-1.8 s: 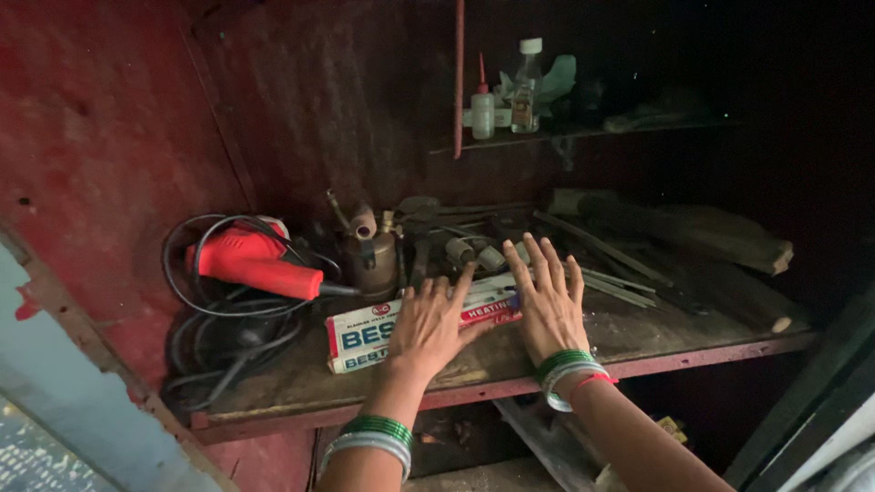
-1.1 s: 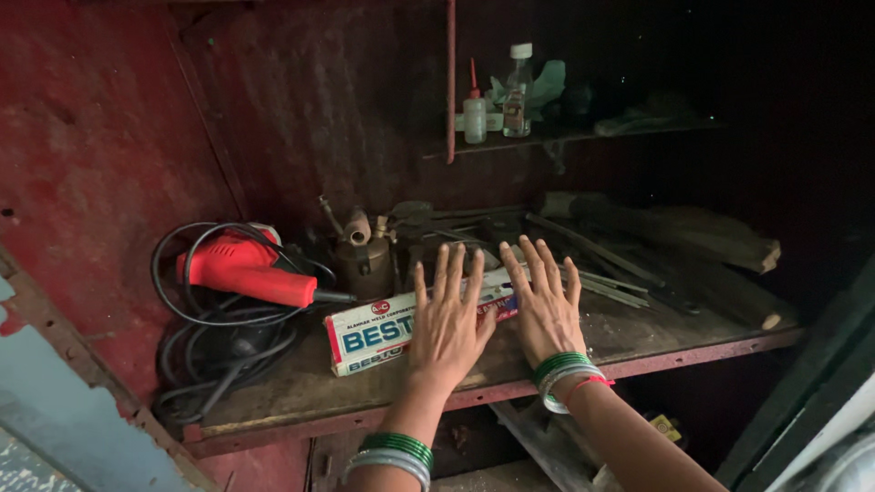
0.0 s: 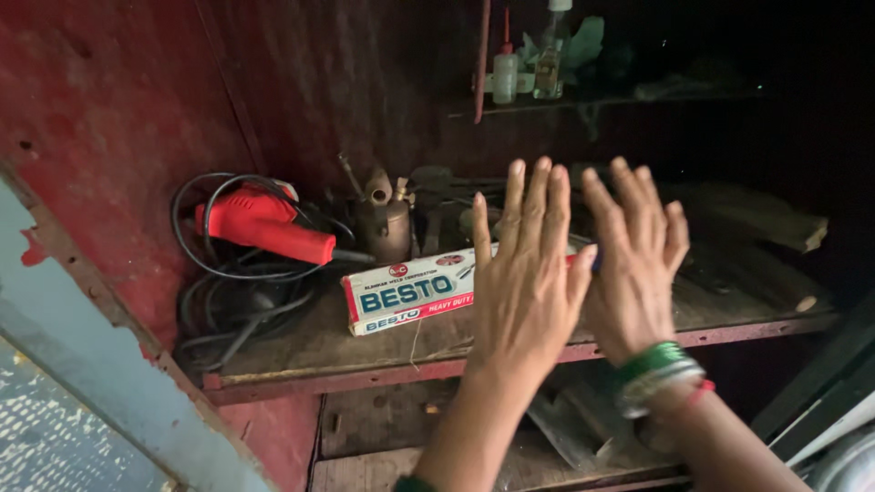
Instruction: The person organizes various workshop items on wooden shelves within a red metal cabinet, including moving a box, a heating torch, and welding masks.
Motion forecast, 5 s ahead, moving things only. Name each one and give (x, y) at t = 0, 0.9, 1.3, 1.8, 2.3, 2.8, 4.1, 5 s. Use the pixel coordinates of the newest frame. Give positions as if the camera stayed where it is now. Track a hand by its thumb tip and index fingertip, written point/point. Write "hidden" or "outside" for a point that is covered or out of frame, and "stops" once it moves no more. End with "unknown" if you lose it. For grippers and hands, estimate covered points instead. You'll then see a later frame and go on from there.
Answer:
small blue cloth: (588, 257) (771, 284) (734, 251) (672, 250) hidden hidden hidden hidden
left hand: (594, 241)/(557, 168) (736, 307)/(704, 175) (716, 309)/(678, 190) (695, 320)/(645, 202) (699, 346)/(653, 225) (714, 391)/(666, 269) (643, 375)/(632, 273) (640, 421)/(644, 313)
right hand: (585, 252)/(594, 171) (733, 253)/(712, 213) (718, 262)/(729, 224) (646, 262)/(662, 231) (597, 300)/(616, 287) (601, 277)/(625, 274) (562, 322)/(556, 292) (547, 309)/(542, 297)

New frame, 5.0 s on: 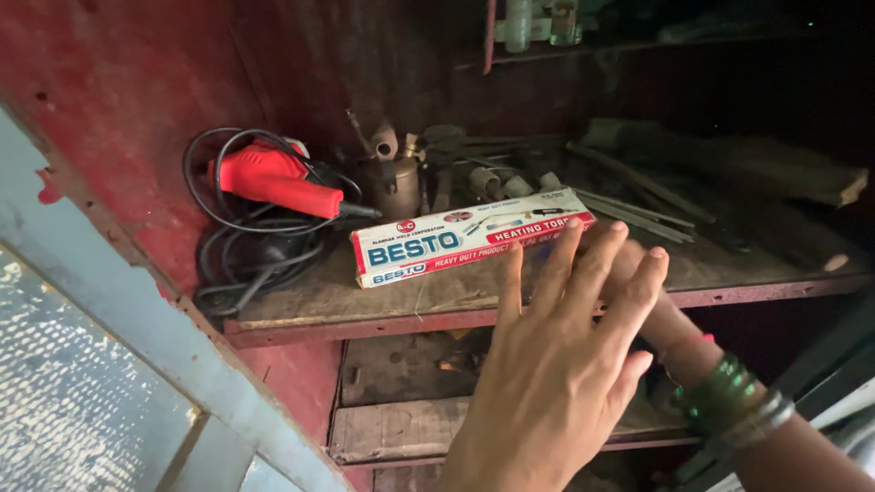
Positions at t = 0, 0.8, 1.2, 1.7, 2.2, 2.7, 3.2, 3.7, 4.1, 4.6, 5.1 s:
BESTO heating torch box: (474, 238) (474, 238) (466, 240) (537, 191) (571, 179) stops
small blue cloth: hidden (525, 235) (488, 238) (547, 196) (572, 181) (564, 225) (554, 275) (579, 297) (591, 267) (605, 233) (539, 261)
left hand: (649, 361)/(658, 251) (586, 338)/(588, 228) (596, 338)/(602, 218) (594, 316)/(599, 199) (592, 309)/(593, 203) (583, 308)/(583, 208) (591, 313)/(598, 224) (567, 318)/(576, 238) (563, 330)/(574, 247) (613, 343)/(601, 251) (598, 326)/(581, 228)
right hand: (564, 267)/(560, 256) (518, 230)/(517, 220) (516, 224)/(491, 212) (547, 211)/(545, 151) (573, 200)/(573, 151) (572, 264)/(562, 231) (558, 286)/(548, 253) (571, 306)/(561, 270) (559, 297)/(555, 278) (595, 257)/(595, 236) (544, 265)/(543, 247)

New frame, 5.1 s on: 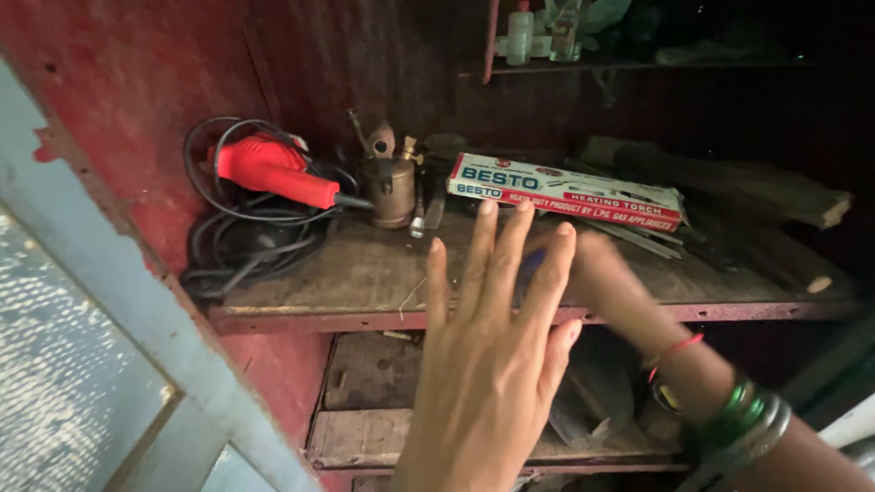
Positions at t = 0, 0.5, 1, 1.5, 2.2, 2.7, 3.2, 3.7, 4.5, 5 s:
small blue cloth: (530, 267) (536, 269) (542, 271) (496, 263) (509, 232) (553, 250) (601, 269) (615, 286) hidden hidden
left hand: (578, 317)/(565, 223) (542, 300)/(548, 197) (529, 324)/(522, 198) (463, 334)/(437, 196) (484, 313)/(464, 174) (551, 304)/(532, 186) (564, 289)/(546, 169) (612, 287)/(600, 166) (614, 261)/(603, 130) (523, 249)/(513, 135)
right hand: (535, 271)/(535, 253) (528, 299)/(528, 287) (561, 279)/(538, 254) (504, 275)/(485, 253) (507, 229)/(503, 221) (509, 248)/(502, 238) (573, 255)/(571, 239) (590, 278)/(599, 260) (516, 274)/(516, 252) (477, 259)/(480, 236)

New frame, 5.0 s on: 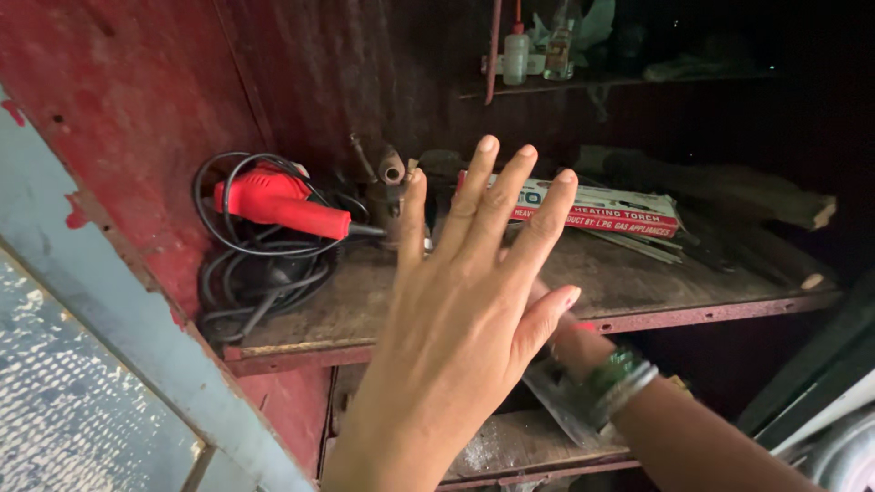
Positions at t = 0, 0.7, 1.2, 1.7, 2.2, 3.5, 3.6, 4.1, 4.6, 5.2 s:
left hand: (574, 291)/(563, 171) (581, 317)/(578, 199) (626, 321)/(632, 193) (669, 326)/(685, 195) (696, 318)/(715, 194) (737, 270)/(766, 158) (755, 272)/(788, 156) (800, 276)/(834, 166) (769, 285)/(800, 179) (746, 284)/(769, 177)
right hand: (488, 279)/(488, 253) (517, 300)/(508, 286) (569, 294)/(539, 279) (582, 321)/(568, 289) (616, 293)/(617, 269) (593, 292)/(585, 266) (604, 275)/(590, 253) (685, 250)/(636, 226) (668, 261)/(680, 231) (652, 236)/(656, 230)

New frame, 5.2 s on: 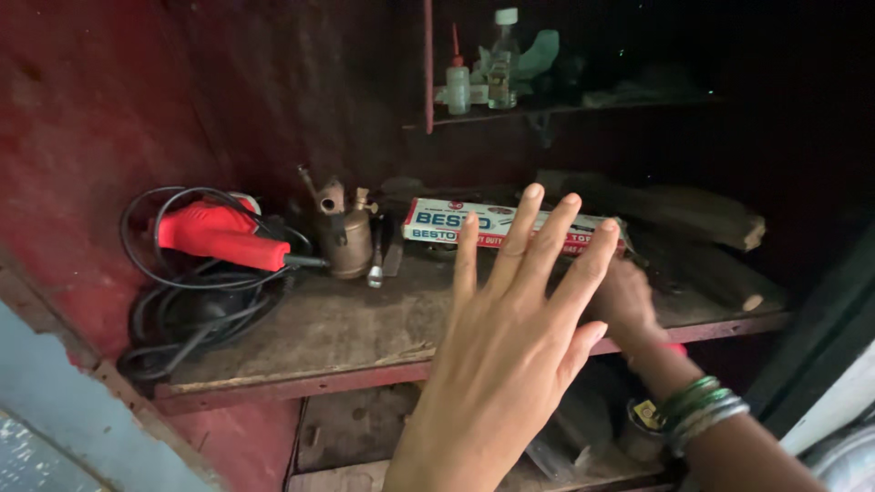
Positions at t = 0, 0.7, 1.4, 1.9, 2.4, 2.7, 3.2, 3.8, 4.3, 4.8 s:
left hand: (606, 330)/(608, 225) (585, 368)/(580, 255) (509, 395)/(492, 285) (470, 414)/(448, 306) (434, 417)/(402, 307) (396, 421)/(359, 306) (331, 444)/(291, 334) (292, 410)/(252, 305) (311, 379)/(284, 282) (336, 376)/(313, 279)
right hand: (580, 270)/(586, 262) (510, 328)/(503, 300) (479, 344)/(471, 325) (439, 335)/(437, 305) (435, 333)/(432, 311) (468, 307)/(471, 293) (365, 330)/(360, 306) (452, 310)/(450, 292) (436, 319)/(435, 300) (384, 274)/(386, 254)

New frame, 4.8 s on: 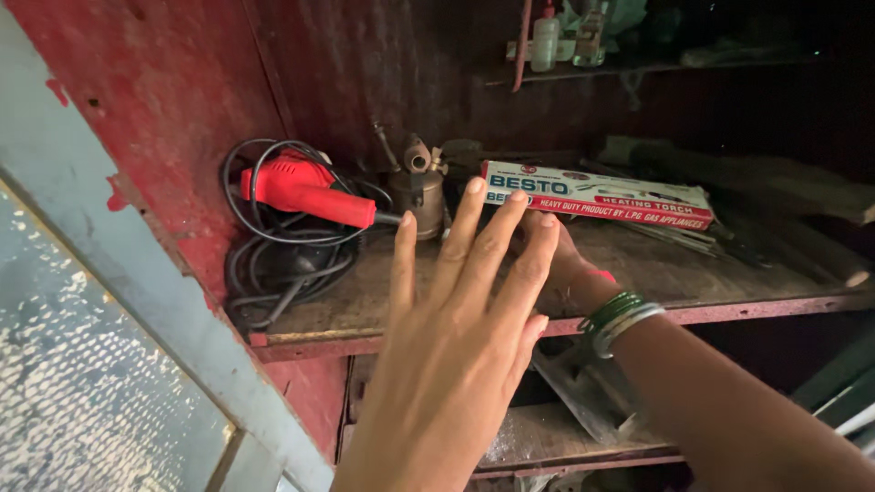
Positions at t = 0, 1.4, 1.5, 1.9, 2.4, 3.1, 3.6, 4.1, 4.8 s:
BESTO heating torch box: (596, 195) (598, 199) (601, 195) (601, 134) (599, 155) stops
small blue cloth: hidden (600, 224) (601, 219) (591, 166) hidden hidden hidden hidden hidden
left hand: (548, 319)/(547, 218) (612, 258)/(621, 164) (611, 252)/(622, 158) (600, 240)/(610, 153) (604, 245)/(614, 153) (706, 263)/(727, 169) (738, 270)/(767, 172) (768, 273)/(795, 177) (754, 271)/(776, 177)
right hand: (494, 232)/(492, 213) (607, 194)/(600, 207) (608, 191)/(605, 204) (602, 145)/(598, 156) (543, 208)/(532, 201) (609, 235)/(600, 193) (668, 230)/(674, 233) (664, 225)/(660, 191) (671, 217)/(669, 218)

